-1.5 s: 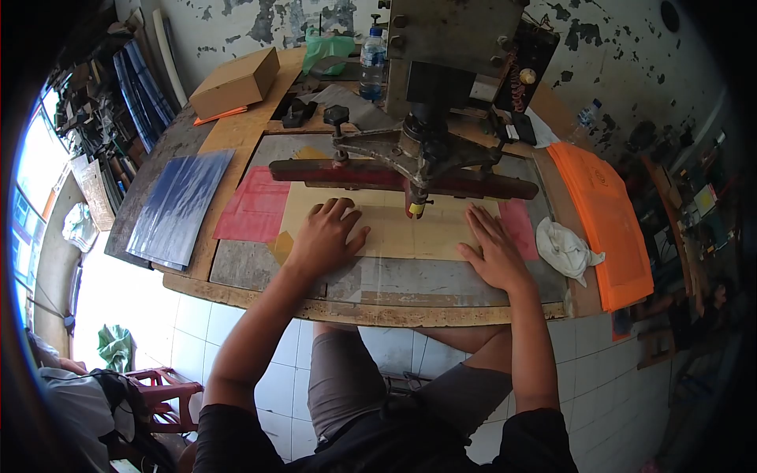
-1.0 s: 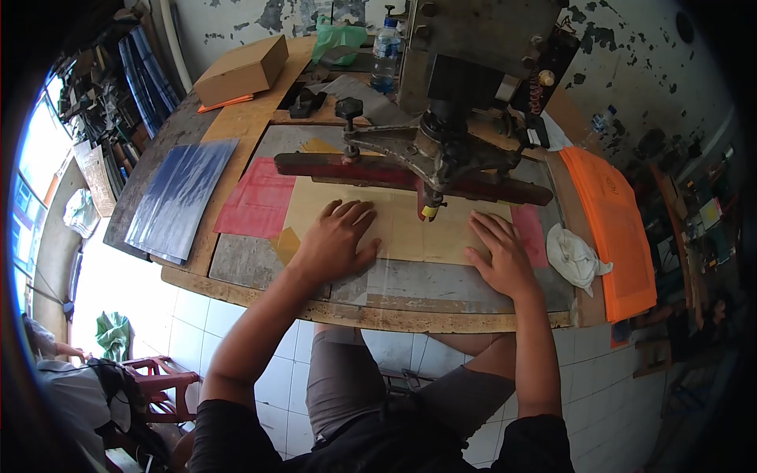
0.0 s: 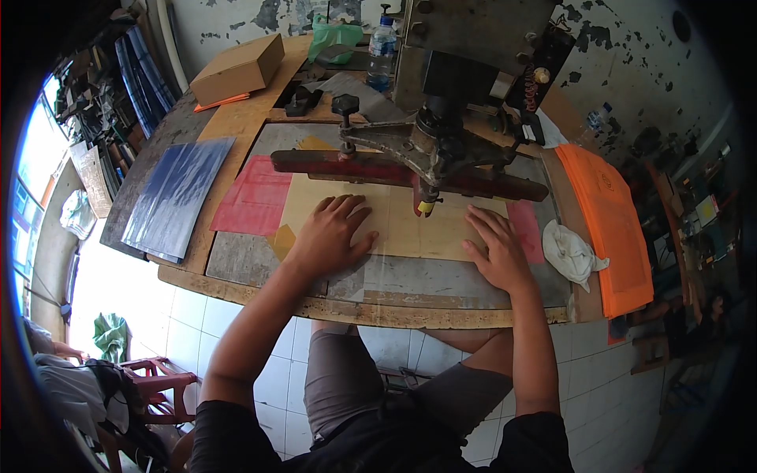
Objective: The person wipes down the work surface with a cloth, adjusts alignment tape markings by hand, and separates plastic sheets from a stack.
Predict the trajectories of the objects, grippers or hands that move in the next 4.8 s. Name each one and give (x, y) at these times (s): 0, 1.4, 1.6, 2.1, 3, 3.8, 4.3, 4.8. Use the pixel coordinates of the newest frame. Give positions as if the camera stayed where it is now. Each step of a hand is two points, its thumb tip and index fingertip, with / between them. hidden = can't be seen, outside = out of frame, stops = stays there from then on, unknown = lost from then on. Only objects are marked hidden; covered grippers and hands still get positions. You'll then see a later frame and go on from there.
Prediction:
left hand: (368, 235)/(367, 208) (369, 228)/(366, 215) (369, 228)/(366, 215) (365, 226)/(365, 216) (365, 231)/(364, 217) (365, 232)/(365, 216) (333, 270)/(336, 253) (308, 272)/(307, 262)
right hand: (465, 245)/(471, 215) (473, 244)/(477, 226) (473, 243)/(477, 225) (473, 244)/(477, 226) (473, 244)/(477, 227) (473, 244)/(477, 226) (484, 273)/(487, 253) (503, 275)/(504, 270)

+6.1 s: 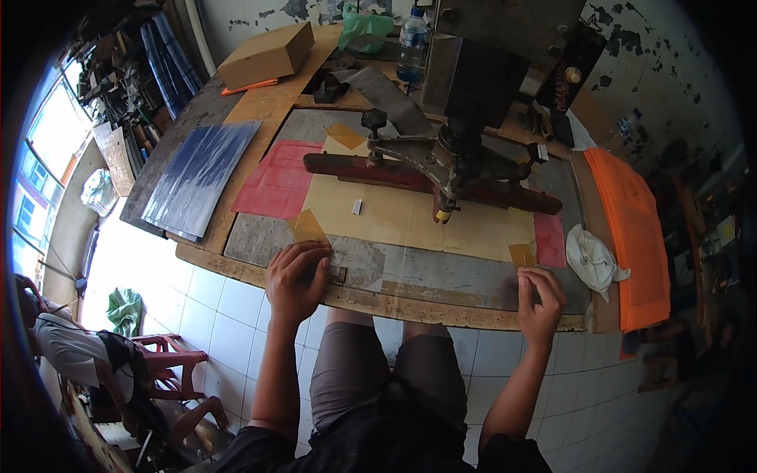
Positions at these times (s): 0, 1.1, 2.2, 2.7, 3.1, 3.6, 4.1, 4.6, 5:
clear plastic sheet: (423, 257) (423, 257) (423, 257) (423, 257) (423, 257) (426, 266) (429, 313) (431, 247) (432, 248)
left hand: (325, 259)/(326, 253) (324, 260)/(325, 254) (324, 260)/(324, 254) (325, 262)/(325, 254) (325, 263)/(324, 257) (325, 263)/(324, 258) (338, 260)/(333, 241) (383, 237)/(389, 210) (383, 231)/(385, 222)
right hand: (522, 278)/(524, 274) (522, 277)/(524, 274) (522, 277)/(523, 275) (514, 284)/(518, 278) (437, 347)/(449, 296) (474, 314)/(461, 298) (466, 405)/(461, 376) (495, 252)/(496, 228) (503, 244)/(502, 235)

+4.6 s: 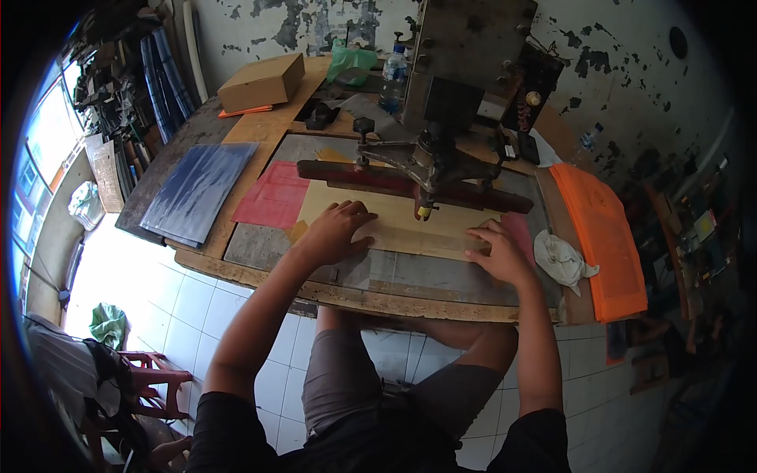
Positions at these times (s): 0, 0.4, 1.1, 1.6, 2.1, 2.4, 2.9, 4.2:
left hand: (369, 242)/(375, 219) (370, 235)/(372, 227) (361, 216)/(361, 199) (357, 214)/(354, 199) (354, 215)/(354, 202) (353, 215)/(352, 189) (352, 210)/(352, 190) (352, 208)/(352, 193)
right hand: (468, 254)/(468, 233) (475, 246)/(474, 238) (496, 242)/(492, 230) (498, 237)/(495, 229) (500, 234)/(499, 223) (499, 236)/(501, 220) (501, 234)/(508, 214) (497, 232)/(497, 216)

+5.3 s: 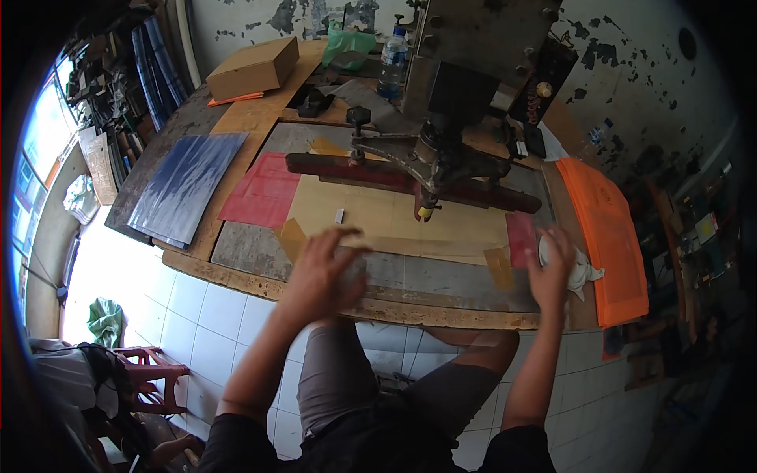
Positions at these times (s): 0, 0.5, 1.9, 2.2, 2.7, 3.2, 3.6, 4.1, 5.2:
white cloth: (572, 263) (561, 250) (406, 271) (517, 256) (506, 280) (477, 290) (455, 264) (461, 259) (429, 286)
clear plastic sheet: (423, 290) (424, 327) (426, 332) (431, 333) (434, 333) (443, 314) (432, 281) stops
left hand: (365, 278)/(368, 251) (406, 348)/(411, 312) (413, 359)/(428, 320) (415, 359)/(430, 319) (419, 359)/(432, 320) (432, 352)/(436, 307) (405, 309)/(398, 255) (406, 311)/(397, 247) (413, 318)/(408, 248)
right hand: (531, 249)/(541, 232) (559, 261)/(560, 252) (418, 293)/(401, 277) (513, 279)/(508, 261) (500, 306)/(497, 287) (479, 311)/(476, 294) (447, 290)/(443, 272) (449, 285)/(444, 260) (431, 324)/(422, 305)

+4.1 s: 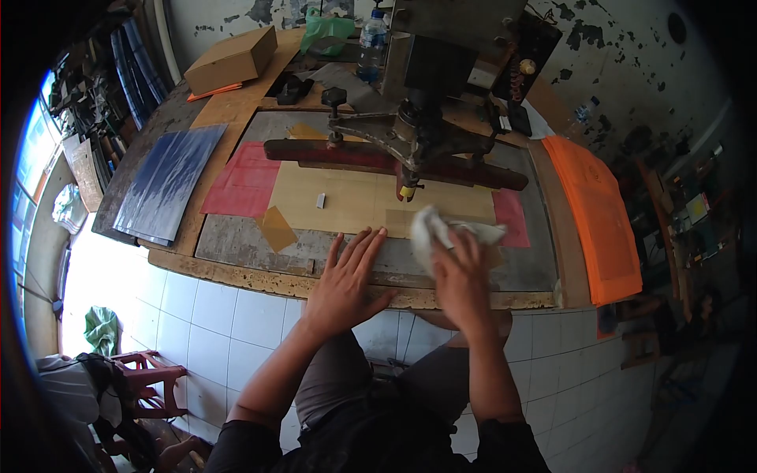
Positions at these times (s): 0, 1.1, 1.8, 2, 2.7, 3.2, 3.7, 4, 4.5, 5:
white cloth: (447, 239) (416, 268) (499, 266) (527, 255) (553, 247) stops
clear plastic sheet: (416, 260) (416, 260) (424, 245) (425, 248) (436, 288) (615, 216) (609, 227) (610, 225) (606, 232) (606, 235)
left hand: (393, 294)/(379, 229) (400, 301)/(392, 230) (395, 283)/(388, 228) (393, 289)/(385, 233) (366, 315)/(366, 259) (371, 307)/(366, 256) stops
right hand: (436, 266)/(429, 241) (419, 307)/(409, 288) (494, 291)/(496, 275) (527, 275)/(527, 262) (476, 255)/(481, 242) (637, 221)/(636, 221) (604, 236)/(612, 234) (607, 232)/(615, 231) (622, 261)/(630, 265) (620, 264)/(621, 267)

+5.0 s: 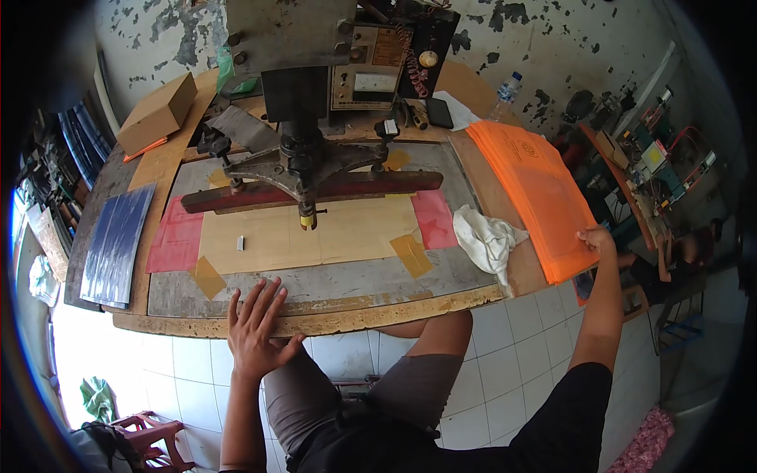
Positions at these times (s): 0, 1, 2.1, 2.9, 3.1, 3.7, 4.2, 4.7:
left hand: (302, 333)/(283, 290) (303, 333)/(283, 290) (135, 277)/(126, 272) (131, 286)/(125, 280) (132, 290)/(125, 284) (124, 278)/(122, 278) (132, 271)/(125, 270) (131, 272)/(126, 268)
right hand: (577, 233)/(579, 236) (571, 204)/(580, 196) (467, 263)/(468, 257) (466, 265)/(467, 262) stops

